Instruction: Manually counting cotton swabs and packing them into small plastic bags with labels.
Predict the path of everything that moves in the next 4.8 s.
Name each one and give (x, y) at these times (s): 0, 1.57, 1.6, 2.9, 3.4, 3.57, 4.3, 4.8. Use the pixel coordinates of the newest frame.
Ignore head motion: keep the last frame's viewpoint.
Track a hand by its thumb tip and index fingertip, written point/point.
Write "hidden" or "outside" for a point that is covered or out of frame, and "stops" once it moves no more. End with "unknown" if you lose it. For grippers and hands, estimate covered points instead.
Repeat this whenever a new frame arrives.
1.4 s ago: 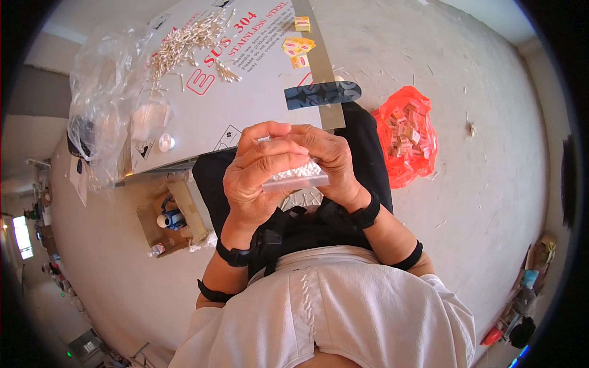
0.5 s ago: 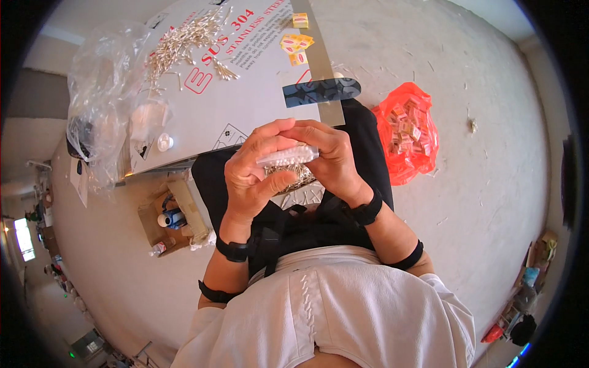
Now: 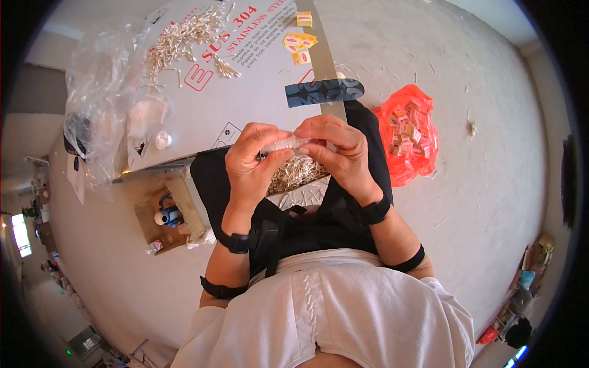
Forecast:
filled cotton swab packet with yellow label: (286, 144) (286, 123) (286, 122) (285, 113) (284, 130) (290, 138) (289, 147) (283, 124)
left hand: (294, 153)/(286, 135) (279, 123)/(274, 121) (279, 123)/(273, 121) (280, 128)/(271, 123) (292, 139)/(288, 118) (300, 147)/(293, 122) (297, 158)/(290, 130) (291, 142)/(287, 128)
right hand: (302, 153)/(301, 134) (297, 119)/(299, 117) (298, 118)/(300, 117) (288, 128)/(301, 125) (294, 137)/(293, 119) (292, 142)/(287, 120) (296, 147)/(291, 128) (300, 144)/(298, 150)

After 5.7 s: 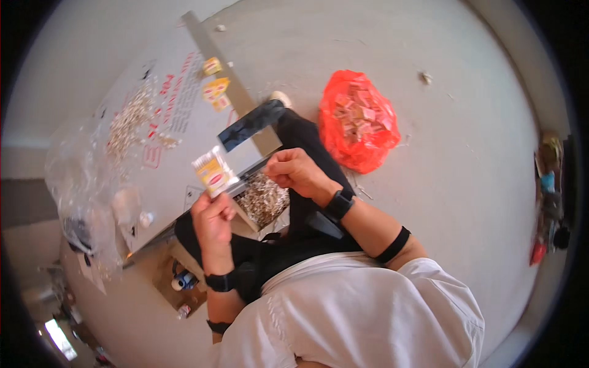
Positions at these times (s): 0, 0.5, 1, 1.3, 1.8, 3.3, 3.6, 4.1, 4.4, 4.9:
filled cotton swab packet with yellow label: (214, 172) (319, 125) hidden hidden hidden hidden hidden hidden hidden hidden
small empty clear plastic bag: hidden hidden hidden hidden (133, 192) (193, 171) (195, 163) (217, 182) (233, 182) (245, 177)
left hand: (225, 192)/(225, 188) (249, 179)/(250, 183) (211, 192)/(214, 194) (148, 213)/(151, 214) (135, 199)/(133, 202) (150, 220)/(150, 219) (179, 199)/(189, 198) (214, 189)/(216, 195) (240, 183)/(237, 192) (250, 181)/(246, 189)
right hand: (264, 171)/(267, 173) (324, 126)/(320, 128) (346, 105)/(341, 105) (294, 115)/(291, 114) (254, 178)/(252, 178) (204, 175)/(204, 174) (206, 171)/(206, 172) (228, 175)/(235, 181) (235, 177)/(237, 181) (247, 174)/(249, 180)

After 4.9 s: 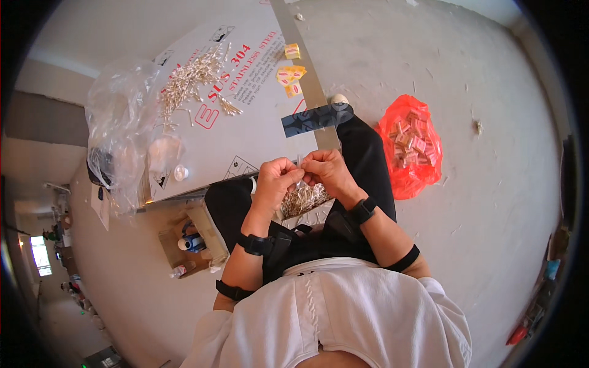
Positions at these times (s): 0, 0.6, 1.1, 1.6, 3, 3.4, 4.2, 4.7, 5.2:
small empty clear plastic bag: (300, 166) (324, 139) (363, 102) (366, 102) (340, 113) stops
left hand: (303, 171)/(297, 176) (303, 145)/(307, 139) (351, 96)/(351, 94) (346, 103)/(348, 99) (322, 110)/(322, 108) (315, 111)/(311, 108) (308, 166)/(295, 148) (318, 178)/(308, 160) (328, 174)/(318, 156)
right hand: (302, 163)/(302, 169) (316, 157)/(321, 169) (362, 110)/(358, 111) (356, 117)/(353, 118) (323, 134)/(328, 137) (333, 140)/(342, 146) (278, 108)/(282, 111) (293, 121)/(297, 119) (297, 120)/(301, 124)

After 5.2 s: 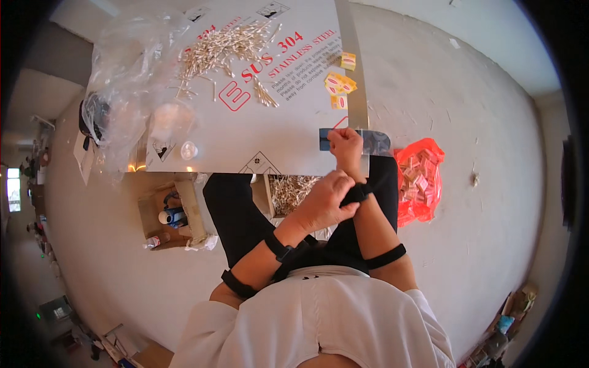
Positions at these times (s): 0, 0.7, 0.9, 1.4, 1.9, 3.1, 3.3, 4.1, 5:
small bunch of cotton swabs: (264, 95) (264, 95) (260, 93) (280, 122) (285, 131) (285, 139) (284, 138) (282, 138) (287, 139)
larger bunch of cotton swabs: hidden hidden hidden hidden hidden (271, 90) (270, 96) (270, 88) (296, 86)
left hand: (355, 203)/(353, 185) (257, 112)/(256, 109) (249, 96)/(247, 90) (260, 95)/(258, 93) (279, 184)/(278, 178) (269, 104)/(266, 96) (257, 73)/(248, 62) (262, 83)/(253, 76) (285, 96)/(288, 86)
right hand: (329, 132)/(332, 138) (289, 115)/(295, 116) (260, 100)/(273, 91) (288, 129)/(289, 124) (290, 134)/(290, 127) (292, 143)/(294, 127) (291, 143)/(294, 128) (291, 141)/(294, 126) (294, 138)/(296, 133)

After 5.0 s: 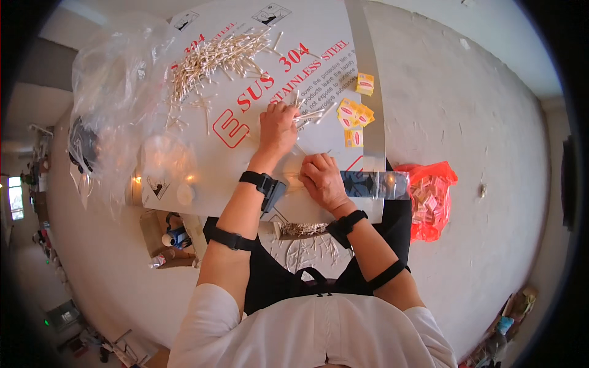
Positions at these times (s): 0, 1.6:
small bunch of cotton swabs: (295, 178) (313, 186)
larger bunch of cotton swabs: (305, 112) (289, 132)
yellow paper label: (353, 138) (337, 145)
left hand: (292, 124)/(295, 113) (264, 163)/(261, 160)
right hand: (303, 177)/(306, 172) (333, 157)/(336, 151)

